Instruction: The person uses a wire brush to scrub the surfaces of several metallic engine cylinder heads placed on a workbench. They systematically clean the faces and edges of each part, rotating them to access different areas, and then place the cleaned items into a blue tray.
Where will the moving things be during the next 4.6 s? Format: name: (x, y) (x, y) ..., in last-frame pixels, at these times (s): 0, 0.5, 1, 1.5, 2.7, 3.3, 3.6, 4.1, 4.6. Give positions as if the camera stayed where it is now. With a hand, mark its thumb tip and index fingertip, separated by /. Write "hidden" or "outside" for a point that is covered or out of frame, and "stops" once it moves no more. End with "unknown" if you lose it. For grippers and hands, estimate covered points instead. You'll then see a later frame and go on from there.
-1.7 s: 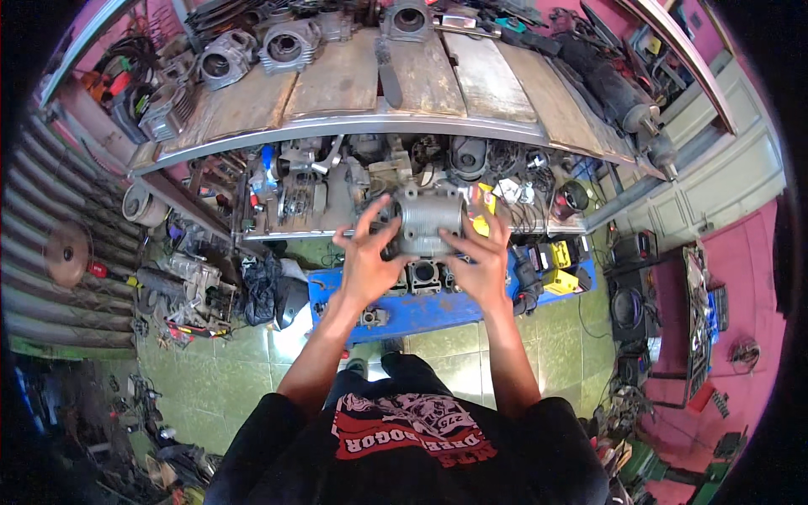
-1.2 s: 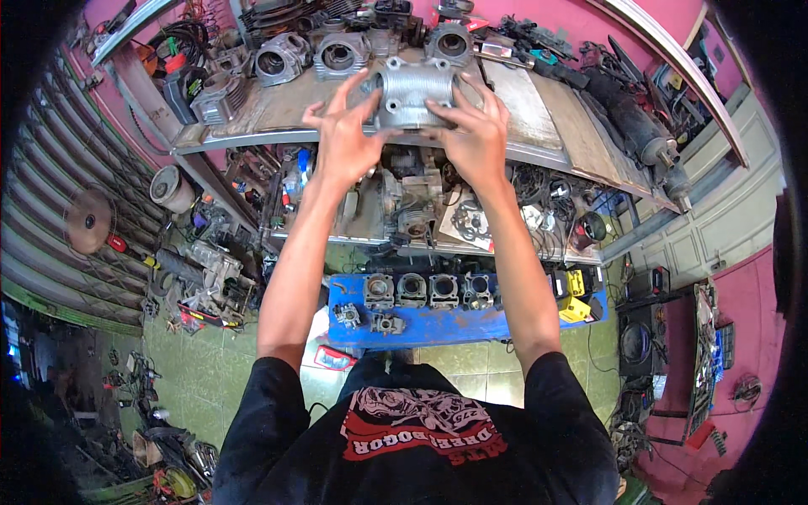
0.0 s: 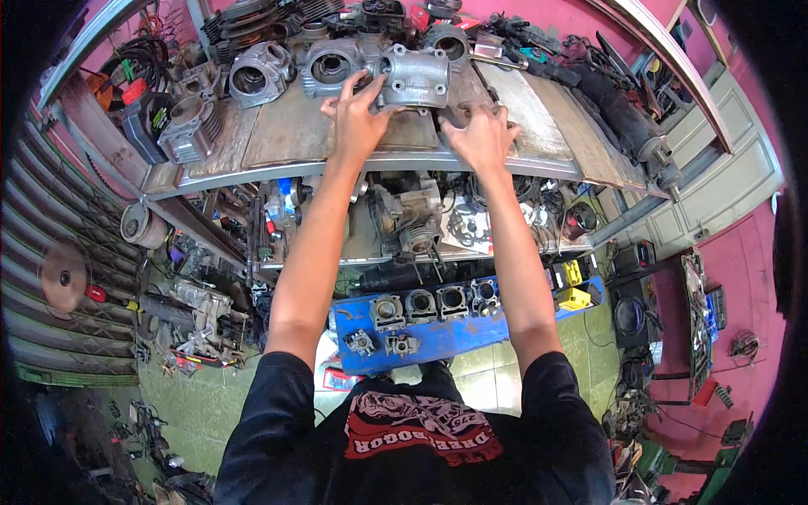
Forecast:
gray wire brush with dark handle: (456, 114) (465, 107) (485, 67) (432, 76) (397, 74) (381, 72) (380, 73) (376, 76) (398, 90)
left hand: (401, 107)/(387, 76) (403, 105)/(386, 73) (401, 103)/(381, 73) (398, 103)/(378, 75) (389, 107)/(376, 77) (386, 109)/(386, 83) (388, 111)/(375, 84) (398, 113)/(388, 100) (393, 110)/(381, 88)
right hand: (449, 122)/(467, 107) (462, 119)/(485, 119) (492, 102)/(511, 98) (436, 119)/(464, 96) (396, 123)/(404, 84) (382, 121)/(390, 82) (384, 124)/(392, 85) (378, 120)/(380, 87) (402, 143)/(407, 106)

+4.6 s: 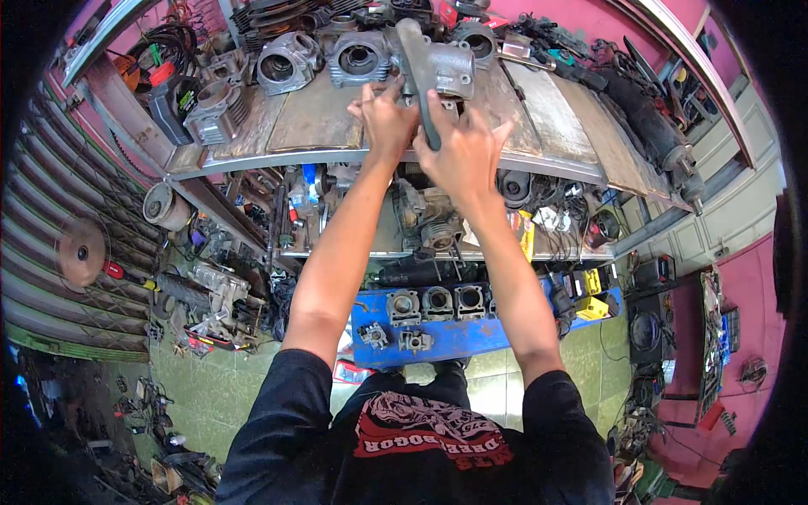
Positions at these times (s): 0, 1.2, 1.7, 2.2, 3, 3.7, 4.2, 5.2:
gray wire brush with dark handle: (420, 82) (444, 85) (439, 108) (444, 115) (444, 109) (454, 118) (434, 115) (487, 112)
right hand: (423, 134)/(429, 98) (437, 139)/(451, 102) (429, 158)/(445, 119) (436, 163)/(448, 128) (432, 161)/(447, 123) (436, 172)/(455, 138) (427, 167)/(440, 128) (468, 150)/(493, 125)

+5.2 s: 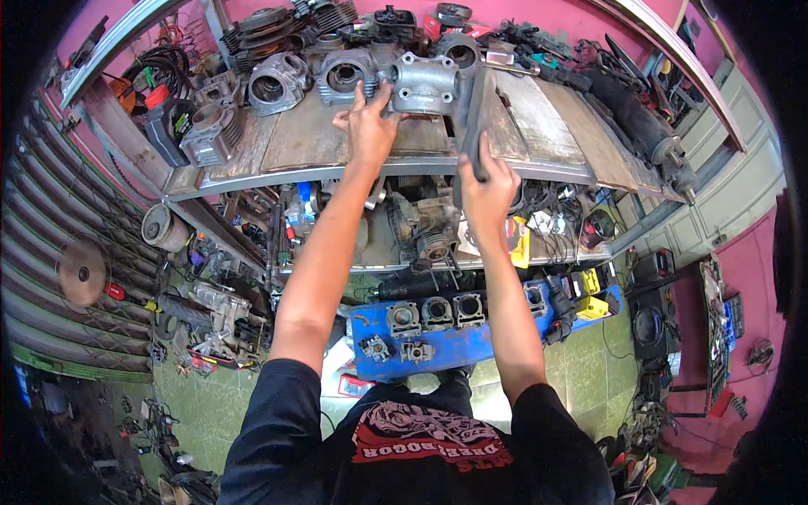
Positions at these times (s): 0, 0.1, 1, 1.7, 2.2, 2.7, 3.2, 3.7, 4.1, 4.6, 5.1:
silver engine cylinder head: (424, 86) (429, 85) (430, 101) (432, 96) (434, 92) (439, 93) (426, 92) (425, 89) (427, 86) (437, 93) (438, 94)
gray wire brush with dark handle: (477, 122) (479, 114) (472, 148) (471, 148) (476, 146) (496, 138) (450, 94) (448, 95) (447, 89) (417, 95) (421, 112)
left hand: (404, 115)/(390, 86) (408, 114)/(394, 85) (428, 129)/(406, 99) (428, 123)/(406, 106) (439, 120)/(386, 74) (443, 121)/(397, 75) (436, 121)/(384, 75) (431, 122)/(398, 63) (430, 122)/(401, 56) (420, 123)/(389, 66) (420, 127)/(391, 68)
right hand: (460, 161)/(484, 135) (457, 150)/(481, 125) (450, 189)/(475, 163) (455, 188)/(477, 163) (460, 190)/(481, 164) (473, 188)/(496, 158) (437, 139)/(454, 108) (436, 141)/(452, 109) (438, 134)/(454, 98) (408, 150)/(421, 108) (411, 166)/(425, 124)

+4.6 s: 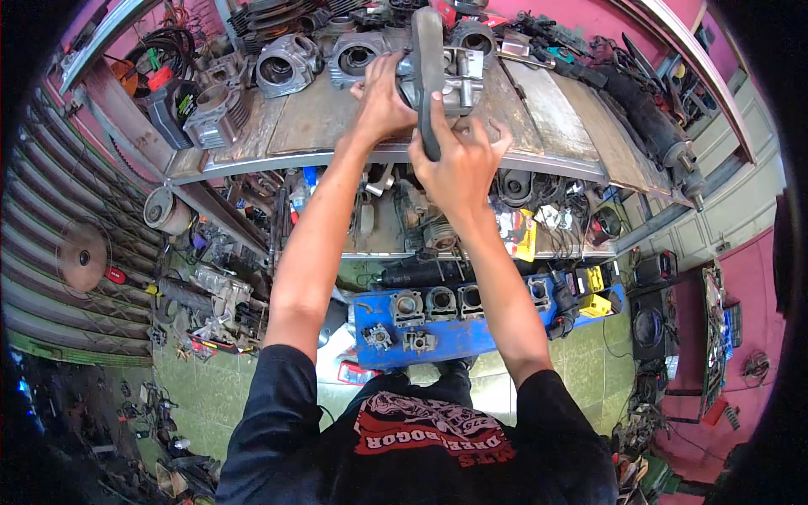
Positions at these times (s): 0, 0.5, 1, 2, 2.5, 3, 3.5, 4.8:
gray wire brush with dark handle: (429, 81) (432, 98) (414, 126) (466, 97) (456, 94) (450, 118) (448, 137) (497, 126)
right hand: (418, 138)/(433, 95) (420, 153)/(437, 112) (408, 183)/(420, 141) (452, 154)/(470, 113) (446, 148)/(462, 108) (440, 174)/(451, 139) (439, 189)/(452, 151) (473, 174)/(498, 142)

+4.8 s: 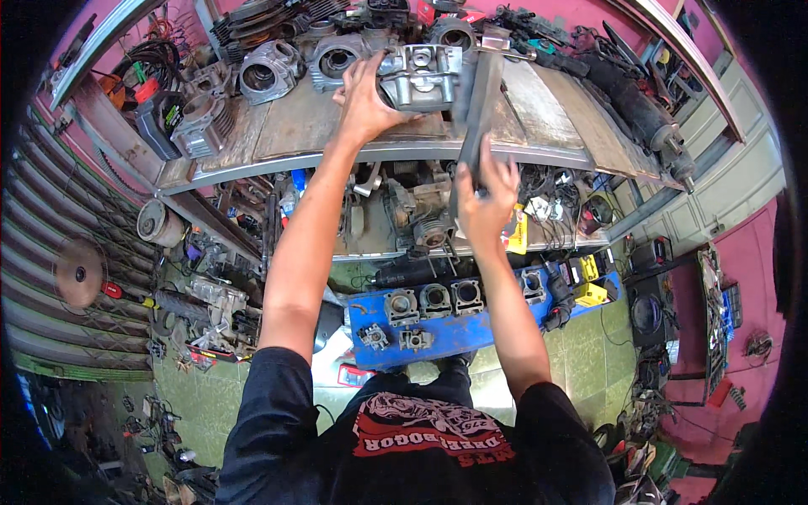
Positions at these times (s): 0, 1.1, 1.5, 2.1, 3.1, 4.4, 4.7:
silver engine cylinder head: (420, 78) (420, 81) (420, 82) (477, 86) (480, 87) (491, 91) (493, 92)
gray wire brush with dark handle: (481, 120) (434, 128) (438, 129) (499, 130) (480, 148) (480, 117) (474, 99)
left hand: (417, 118)/(379, 53) (413, 119)/(378, 54) (415, 118)/(381, 54) (469, 116)/(467, 55) (462, 115)/(448, 61) (455, 114)/(446, 74) (463, 117)/(449, 79)
right hand: (459, 168)/(483, 135) (427, 183)/(439, 145) (432, 183)/(444, 144) (478, 181)/(500, 146) (471, 199)/(485, 166) (465, 160)/(484, 128) (458, 143)/(476, 113)

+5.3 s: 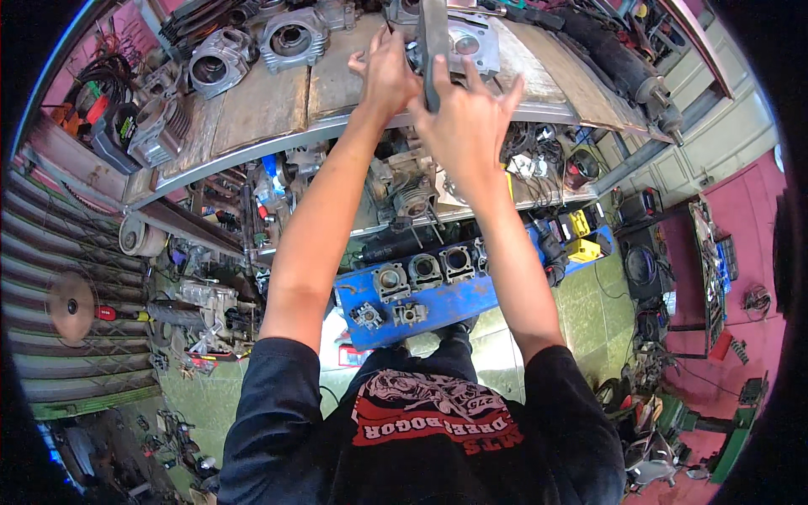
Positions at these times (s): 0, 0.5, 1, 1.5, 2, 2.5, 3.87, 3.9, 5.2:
gray wire brush with dark handle: (434, 44) (430, 29) (439, 42) (439, 65) (448, 68) (484, 52) (456, 54) (456, 59) (487, 41)
left hand: (418, 65)/(407, 40) (420, 68)/(406, 44) (428, 74)/(411, 44) (419, 72)/(407, 42) (425, 78)/(408, 40) (436, 83)/(409, 36) (422, 73)/(408, 40) (422, 76)/(407, 42) (431, 80)/(400, 40)
right hand: (416, 94)/(439, 60) (413, 74)/(437, 40) (421, 94)/(443, 62) (426, 114)/(445, 77) (432, 115)/(452, 82) (458, 99)/(488, 69) (437, 98)/(457, 62) (438, 109)/(458, 72) (466, 85)/(490, 67)

